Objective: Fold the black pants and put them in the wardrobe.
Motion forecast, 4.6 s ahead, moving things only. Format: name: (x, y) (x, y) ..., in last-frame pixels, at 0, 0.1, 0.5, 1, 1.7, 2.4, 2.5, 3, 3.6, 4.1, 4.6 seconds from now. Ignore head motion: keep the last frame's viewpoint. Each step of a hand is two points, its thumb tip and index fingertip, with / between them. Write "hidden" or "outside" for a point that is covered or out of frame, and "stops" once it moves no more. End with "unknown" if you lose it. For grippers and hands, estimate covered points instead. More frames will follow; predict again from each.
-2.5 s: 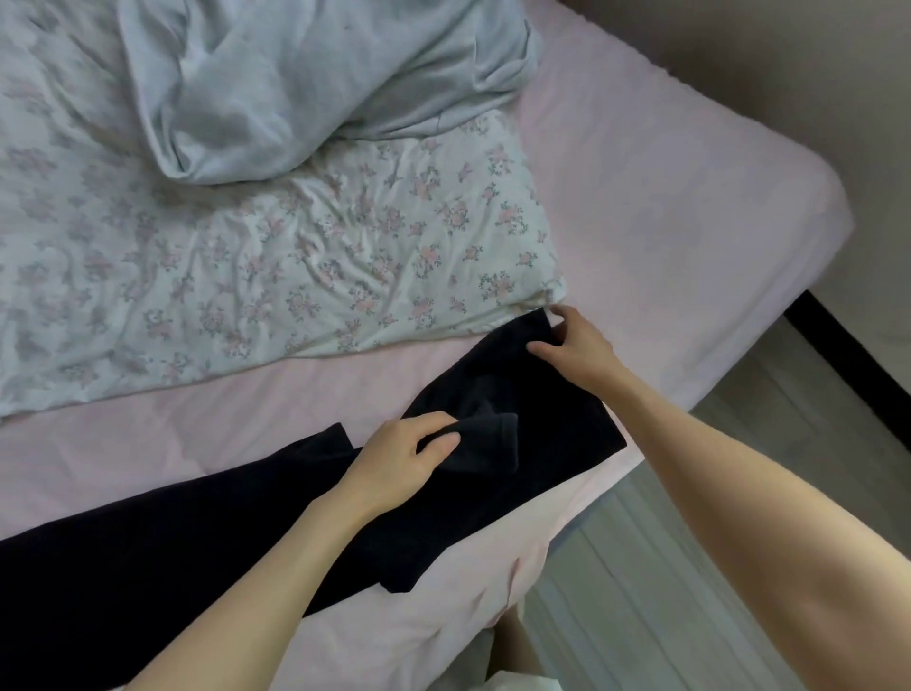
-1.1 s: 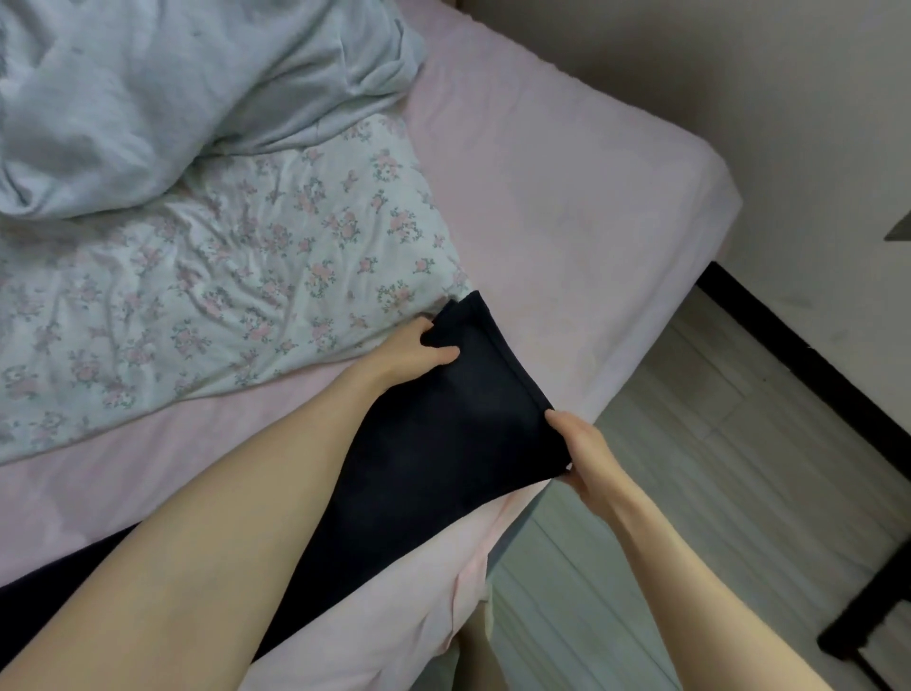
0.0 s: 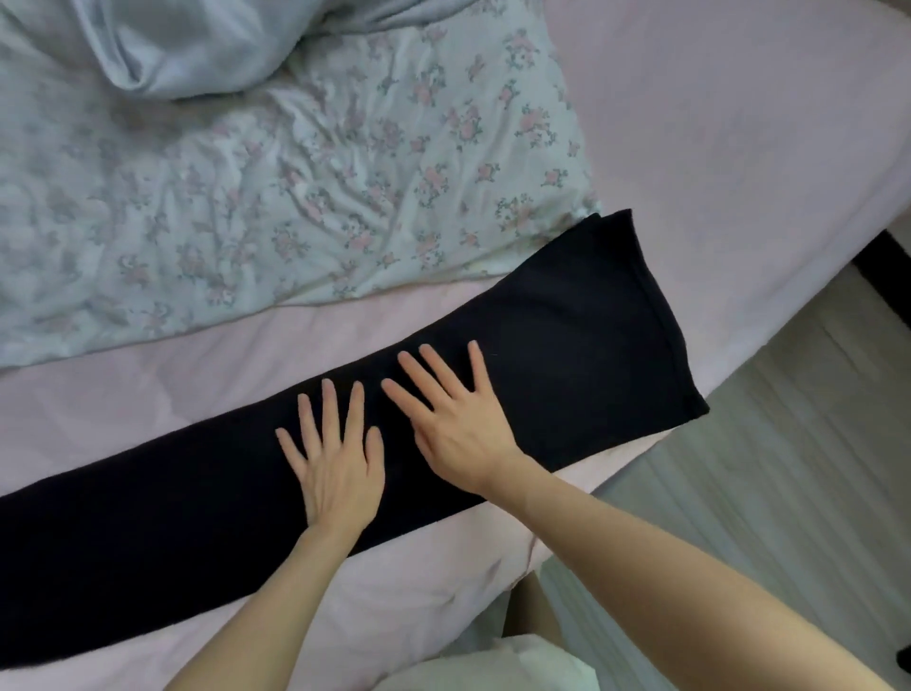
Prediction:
black pants: (270, 492) (270, 492) (270, 492) (270, 492) (142, 540) (307, 470) (322, 463) (282, 483) (444, 414) (444, 419) (445, 394)
left hand: (369, 426)/(347, 384) (364, 428)/(347, 385) (243, 464)/(207, 435) (68, 581)/(33, 554) outside (55, 576)/(71, 549) (77, 570)/(80, 536) (10, 615)/outside (290, 492)/(293, 460) (285, 470)/(270, 448) (250, 444)/(265, 417)
right hand: (419, 421)/(398, 380) (389, 429)/(369, 391) (488, 360)/(497, 313) (145, 538)/(156, 488) outside (149, 509)/(176, 448) (178, 504)/(212, 438) (82, 527)/(104, 499) (400, 423)/(399, 437) (428, 425)/(444, 390) (268, 528)/(321, 424)

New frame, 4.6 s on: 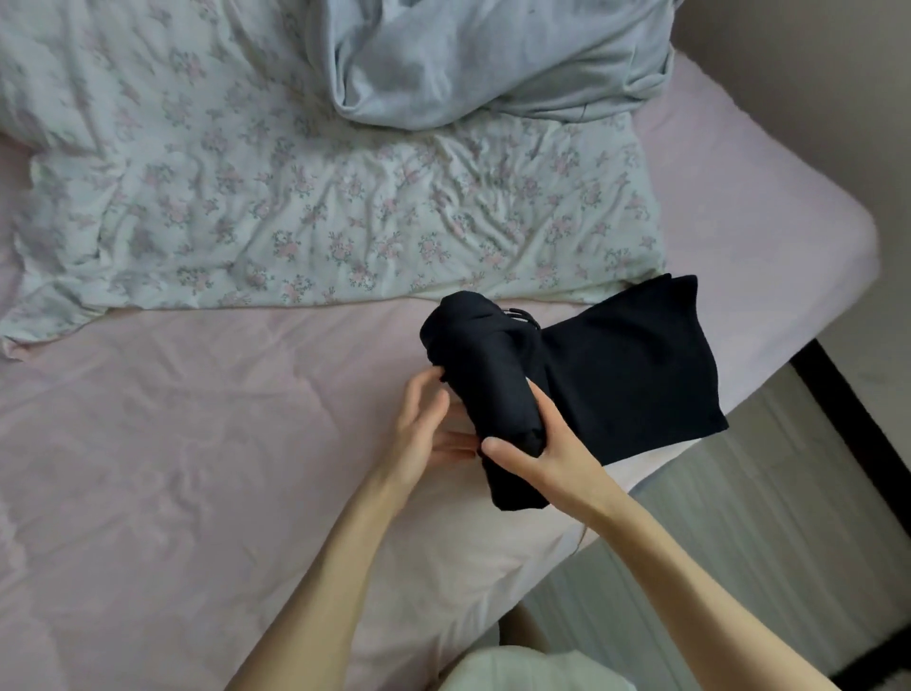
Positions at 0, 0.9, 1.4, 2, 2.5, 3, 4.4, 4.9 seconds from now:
black pants: (548, 385) (559, 384) (564, 387) (584, 379) (643, 378) (650, 380) (645, 380) (636, 382)
left hand: (448, 385)/(455, 368) (458, 308)/(450, 308) (484, 294)/(489, 289) (495, 282)/(496, 290) (646, 306)/(614, 274) (643, 337)/(626, 319) (554, 334)/(556, 338) (544, 342)/(555, 337)
right hand: (483, 440)/(501, 379) (516, 467)/(514, 399) (532, 471)/(511, 411) (556, 451)/(537, 394) (713, 402)/(706, 380) (710, 426)/(715, 407) (601, 462)/(597, 480) (607, 495)/(597, 488)

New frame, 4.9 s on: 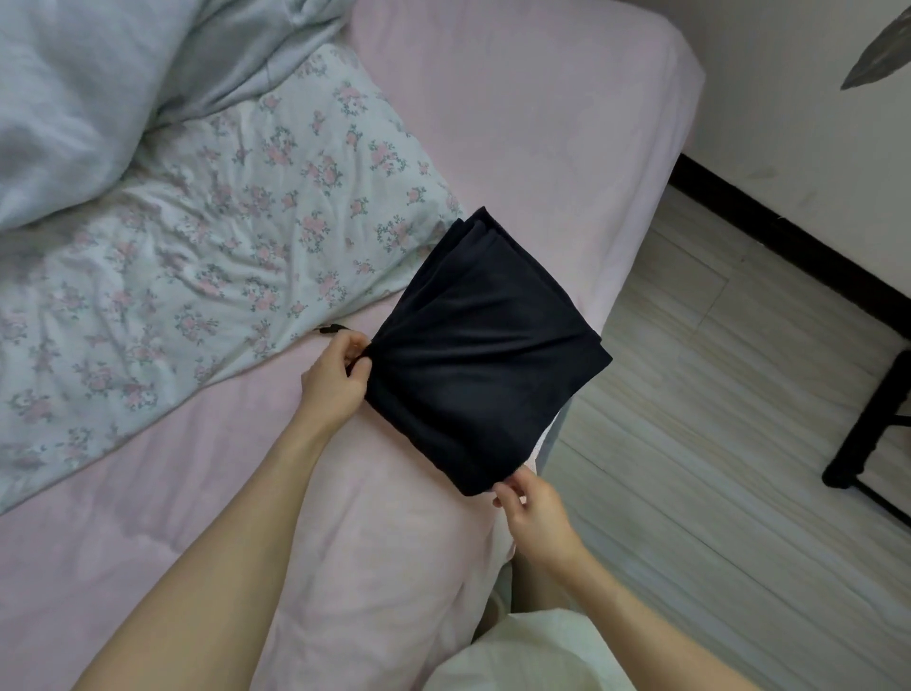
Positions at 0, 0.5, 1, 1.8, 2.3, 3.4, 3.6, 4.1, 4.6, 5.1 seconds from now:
black pants: (481, 353) (488, 357) (500, 349) (502, 346) (500, 344) (471, 342) (471, 342) (471, 342) (471, 347) (446, 359)
left hand: (366, 363)/(373, 353) (503, 256)/(480, 249) (478, 200)/(467, 216) (478, 251)/(470, 263) (450, 248)/(433, 252) (475, 439)/(413, 393) (464, 405)/(434, 369) (492, 404)/(392, 370) (378, 366)/(359, 367) (319, 374)/(352, 372)
right hand: (502, 485)/(490, 484) (593, 344)/(592, 357) (602, 337)/(596, 359) (581, 378)/(571, 380) (597, 379)/(599, 378) (558, 291)/(554, 248) (488, 340)/(461, 323) (465, 335)/(436, 301) (471, 262)/(494, 204) (488, 264)/(486, 275)

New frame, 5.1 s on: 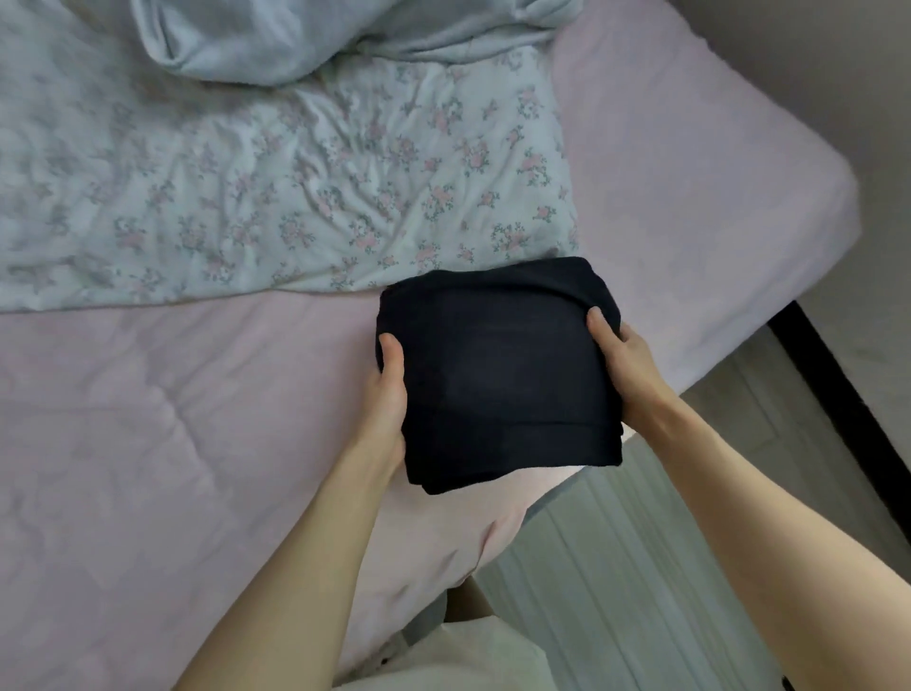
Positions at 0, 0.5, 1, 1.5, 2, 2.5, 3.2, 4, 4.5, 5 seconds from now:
black pants: (501, 373) outside hidden hidden hidden hidden hidden hidden hidden hidden
left hand: (387, 329)/(410, 341) outside unknown
right hand: (583, 308)/(574, 317) outside unknown

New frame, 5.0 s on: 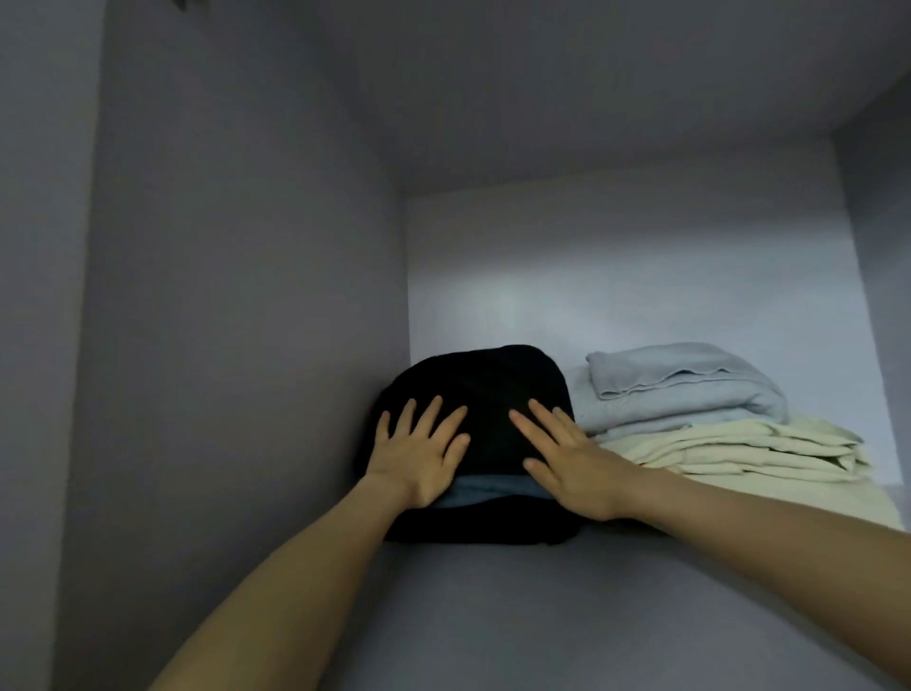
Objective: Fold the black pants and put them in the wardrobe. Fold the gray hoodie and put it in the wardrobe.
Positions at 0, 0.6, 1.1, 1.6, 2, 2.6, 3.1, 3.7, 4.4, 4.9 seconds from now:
black pants: (473, 413) (605, 526) hidden hidden hidden hidden hidden hidden hidden hidden
left hand: (461, 435)/(459, 403) outside unknown
right hand: (525, 461)/(515, 409) outside unknown

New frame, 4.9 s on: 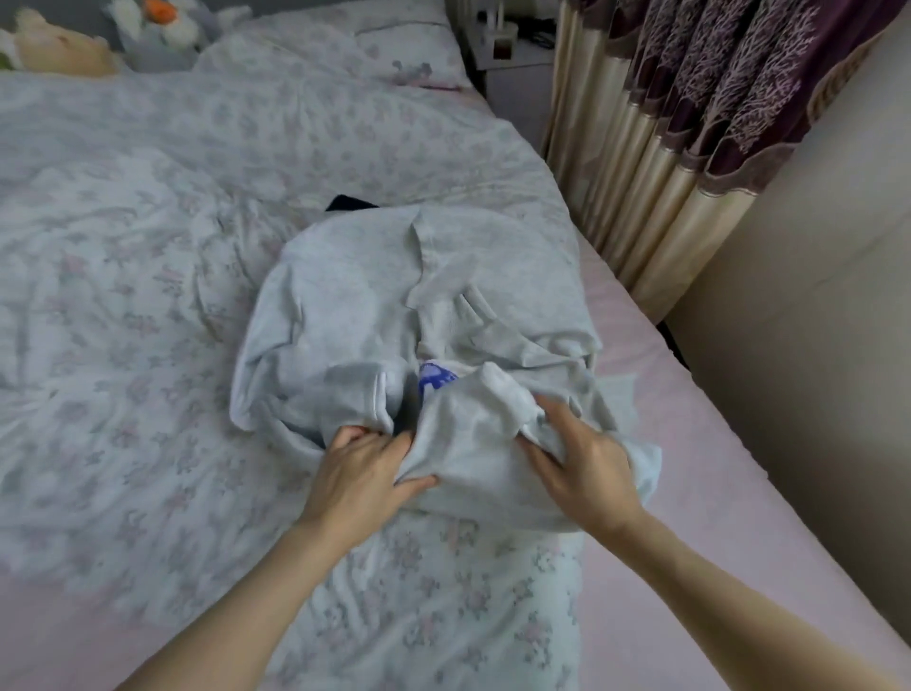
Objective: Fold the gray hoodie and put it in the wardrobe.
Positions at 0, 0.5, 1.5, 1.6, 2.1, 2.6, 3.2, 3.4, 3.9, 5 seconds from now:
gray hoodie: (434, 363) (423, 467) (396, 554) (390, 605) outside outside outside outside outside (131, 628)
left hand: (438, 476)/(403, 462) outside outside outside unknown
right hand: (519, 431)/(527, 393) outside outside outside unknown

